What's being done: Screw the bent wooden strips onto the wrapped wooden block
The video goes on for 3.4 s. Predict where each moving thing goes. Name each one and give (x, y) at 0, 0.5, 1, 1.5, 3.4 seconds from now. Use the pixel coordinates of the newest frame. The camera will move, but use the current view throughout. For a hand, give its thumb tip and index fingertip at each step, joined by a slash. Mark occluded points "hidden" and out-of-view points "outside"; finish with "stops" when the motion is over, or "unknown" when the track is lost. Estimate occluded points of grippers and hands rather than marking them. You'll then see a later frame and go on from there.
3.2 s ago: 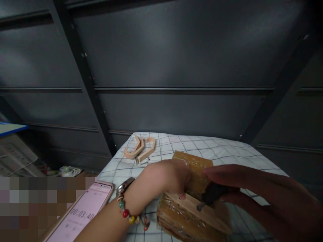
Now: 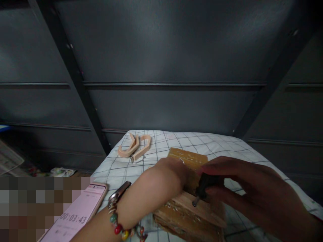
black-handled screwdriver: (204, 186) (206, 185) (211, 196) (209, 198) (207, 185)
right hand: (210, 183)/(199, 172) (213, 184)/(202, 172) (208, 197)/(210, 186) (213, 203)/(199, 191) (211, 184)/(200, 175)

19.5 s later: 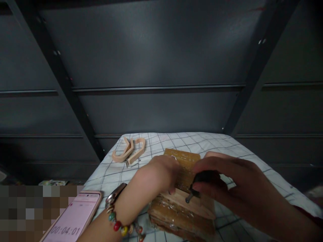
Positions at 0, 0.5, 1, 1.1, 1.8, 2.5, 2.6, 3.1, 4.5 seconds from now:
black-handled screwdriver: (200, 183) (198, 189) (199, 179) (199, 184) (201, 183) (205, 178) (215, 170) (191, 154) (185, 156)
plastic-wrapped wooden block: (182, 195) (182, 195) (182, 195) (182, 195) (182, 195) (182, 195) (182, 195) (185, 183) (187, 180)
bent wooden strip: (186, 200) (186, 200) (186, 200) (186, 200) (186, 201) (186, 200) (186, 200) (198, 199) (163, 169)
right hand: (194, 181)/(193, 178) (204, 189)/(184, 175) (196, 177)/(192, 172) (199, 182)/(190, 176) (198, 183)/(195, 178) (202, 164)/(208, 164) (213, 157)/(221, 158) (192, 141)/(189, 141) (191, 149)/(186, 147)

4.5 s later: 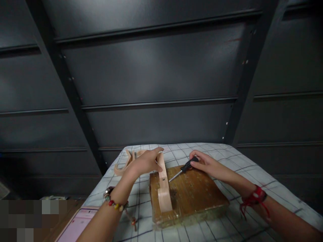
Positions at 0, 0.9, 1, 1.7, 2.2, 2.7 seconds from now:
black-handled screwdriver: (184, 169) (190, 165) (190, 166) hidden hidden (219, 175)
left hand: (160, 169)/(163, 151) (153, 163)/(151, 156) (154, 161)/(152, 156) (166, 163)/(165, 158) (169, 187)/(172, 170) (171, 183)/(174, 168)
right hand: (190, 161)/(186, 160) (191, 163)/(189, 160) (192, 163)/(190, 160) (191, 158)/(188, 155) (188, 167)/(186, 165) (213, 172)/(212, 169)

